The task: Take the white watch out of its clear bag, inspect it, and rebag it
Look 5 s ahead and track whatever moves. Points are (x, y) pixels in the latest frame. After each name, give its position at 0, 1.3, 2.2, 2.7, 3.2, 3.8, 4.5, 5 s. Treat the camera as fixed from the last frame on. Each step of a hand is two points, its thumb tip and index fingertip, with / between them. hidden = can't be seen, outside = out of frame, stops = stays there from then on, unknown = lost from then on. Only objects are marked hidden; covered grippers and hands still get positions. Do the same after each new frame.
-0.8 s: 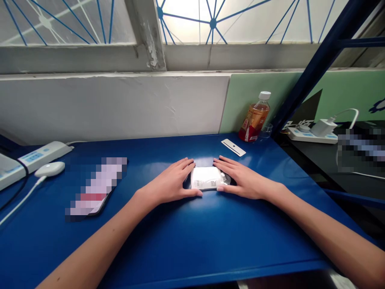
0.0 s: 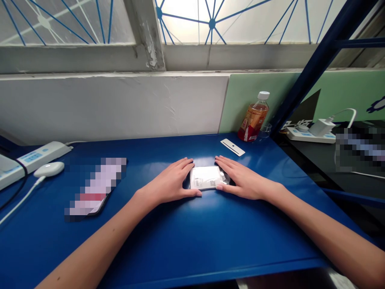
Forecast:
white wristwatch: hidden hidden hidden hidden hidden hidden (223, 172) (234, 166)
right hand: (217, 189)/(215, 162) (213, 187)/(213, 164) (220, 178)/(209, 167) (227, 173)/(211, 167) (221, 179)/(218, 176) (218, 183)/(213, 176) (224, 181)/(217, 170) (230, 171)/(227, 166)

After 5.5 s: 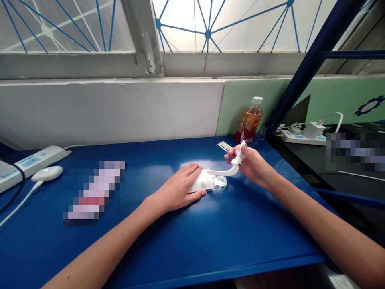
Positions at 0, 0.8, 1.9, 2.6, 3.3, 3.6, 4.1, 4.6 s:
white wristwatch: (237, 161) (209, 153) (203, 159) (205, 159) stops
clear plastic bag with white insert: (205, 181) (192, 173) stops
left hand: (205, 193)/(205, 169) (220, 177)/(222, 182) (208, 168)/(222, 179) (210, 168)/(223, 179) (210, 169)/(221, 181) (210, 169)/(221, 181) (210, 166)/(216, 176) (213, 170)/(223, 180)
right hand: (240, 146)/(237, 156) (204, 127)/(192, 133) (203, 142)/(186, 147) (205, 139)/(185, 150) (205, 138)/(185, 151) (206, 139)/(185, 151) (206, 140)/(189, 146) (201, 144)/(190, 143)

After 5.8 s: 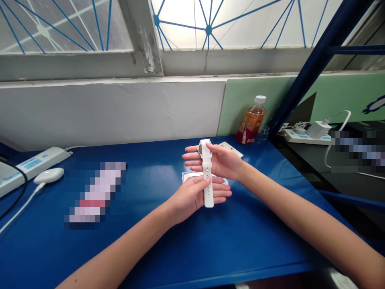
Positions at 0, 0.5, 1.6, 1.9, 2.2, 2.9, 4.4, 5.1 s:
white wristwatch: (207, 165) (207, 165) (207, 167) (207, 167) (207, 167) (212, 148) (208, 169) (207, 169)
left hand: (214, 178)/(226, 182) (213, 178)/(226, 183) (216, 181)/(226, 184) (216, 180)/(226, 184) (217, 180)/(226, 184) (195, 160)/(214, 167) (218, 177)/(226, 186) (215, 175)/(224, 185)
right hand: (203, 145)/(188, 151) (208, 139)/(187, 151) (207, 143)/(187, 153) (207, 145)/(189, 153) (206, 145)/(187, 153) (214, 130)/(203, 133) (210, 134)/(185, 154) (212, 131)/(185, 154)

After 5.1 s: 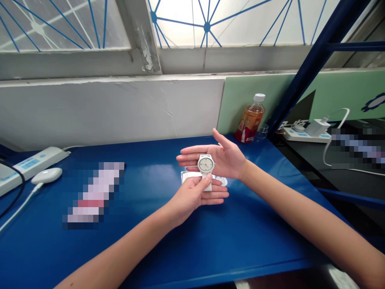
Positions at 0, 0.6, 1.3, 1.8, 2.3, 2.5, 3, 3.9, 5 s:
white wristwatch: (206, 168) (206, 168) (205, 168) (205, 167) (180, 151) (189, 153) (212, 175) (220, 170) hidden
clear plastic bag with white insert: (194, 176) (194, 176) (194, 176) (194, 176) (194, 176) (194, 176) (209, 185) (208, 178) (209, 179)
left hand: (214, 174)/(223, 184) (213, 172)/(224, 186) (212, 172)/(223, 186) (211, 170)/(224, 187) (192, 155)/(198, 158) (195, 163)/(197, 159) (203, 180)/(214, 166) (208, 187)/(207, 168) (210, 191)/(209, 172)
right hand: (211, 130)/(183, 153) (209, 132)/(185, 152) (211, 135)/(184, 153) (212, 136)/(186, 154) (223, 139)/(213, 142) (229, 154)/(220, 154) (217, 175)/(214, 172) (225, 167)/(224, 168) (230, 178)/(218, 173)

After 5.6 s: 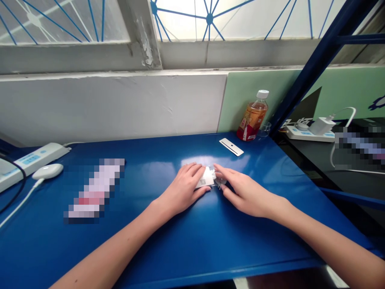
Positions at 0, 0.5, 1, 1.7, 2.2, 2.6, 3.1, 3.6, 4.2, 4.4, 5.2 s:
clear plastic bag with white insert: (206, 177) (207, 177) (207, 179) (206, 179) (206, 179) (207, 180) (206, 179) (206, 179) (209, 178) (212, 180) (213, 173)
left hand: (210, 188)/(210, 170) (211, 190)/(207, 168) (211, 192)/(208, 169) (210, 191)/(207, 169) (211, 191)/(207, 169) (211, 191)/(207, 169) (211, 191)/(207, 169) (213, 196)/(209, 169) (209, 188)/(209, 170) (211, 191)/(213, 172) (199, 174)/(205, 154)
right hand: (224, 186)/(212, 165) (222, 181)/(212, 166) (218, 182)/(209, 168) (216, 189)/(206, 170) (216, 186)/(208, 171) (216, 184)/(206, 171) (215, 187)/(206, 171) (216, 187)/(206, 171) (222, 173)/(211, 167) (224, 173)/(211, 168) (231, 164)/(228, 163)

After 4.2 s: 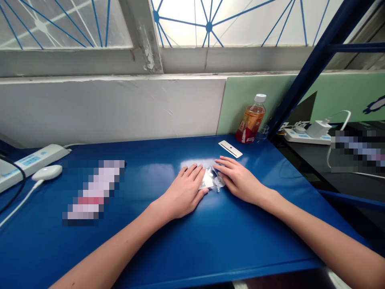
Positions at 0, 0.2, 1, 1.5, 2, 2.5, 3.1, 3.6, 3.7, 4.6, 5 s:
white wristwatch: hidden hidden (214, 171) (215, 178) (210, 179) stops
clear plastic bag with white insert: (209, 180) (212, 182) (213, 175) (216, 186) (213, 186) stops
left hand: (208, 190)/(208, 171) (211, 193)/(213, 173) (199, 175)/(204, 156) (217, 212)/(215, 166) (212, 205)/(209, 168) (212, 205)/(208, 165) (211, 204)/(207, 169) (212, 204)/(208, 166) (212, 204)/(204, 164) stops
right hand: (221, 175)/(211, 168) (223, 174)/(210, 170) (230, 165)/(227, 165) (221, 164)/(219, 167) (218, 185)/(211, 166) (219, 205)/(212, 163) stops

